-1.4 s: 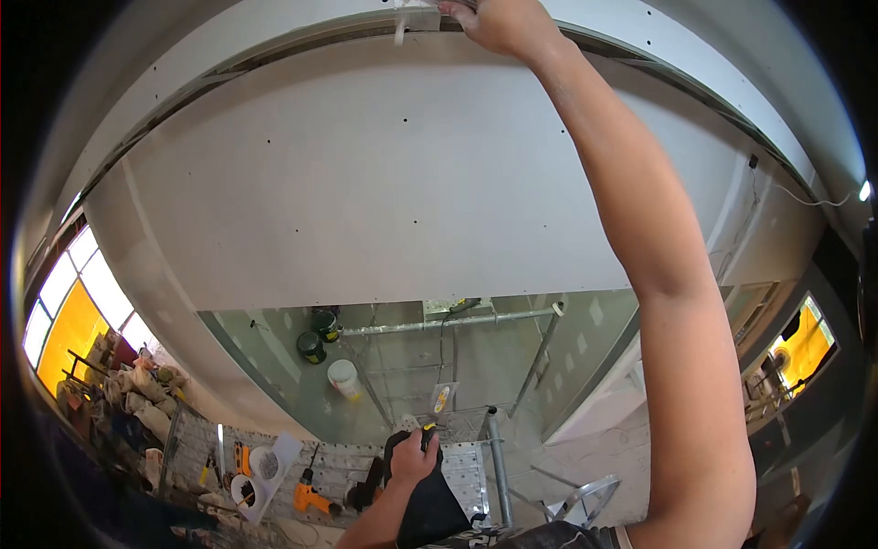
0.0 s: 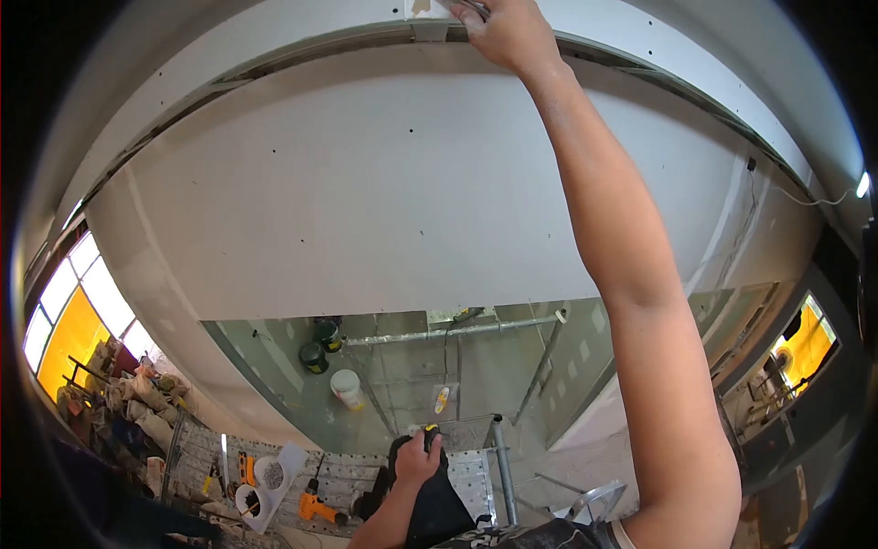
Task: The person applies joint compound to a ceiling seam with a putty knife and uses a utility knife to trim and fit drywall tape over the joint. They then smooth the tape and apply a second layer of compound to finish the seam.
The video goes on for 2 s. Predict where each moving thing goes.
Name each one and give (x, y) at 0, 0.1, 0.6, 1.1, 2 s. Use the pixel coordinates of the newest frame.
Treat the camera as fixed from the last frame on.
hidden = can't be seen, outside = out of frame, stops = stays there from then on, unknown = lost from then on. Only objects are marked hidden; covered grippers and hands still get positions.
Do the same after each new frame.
metal utility knife: (472, 7) (472, 13) (498, 11) (473, 16) hidden

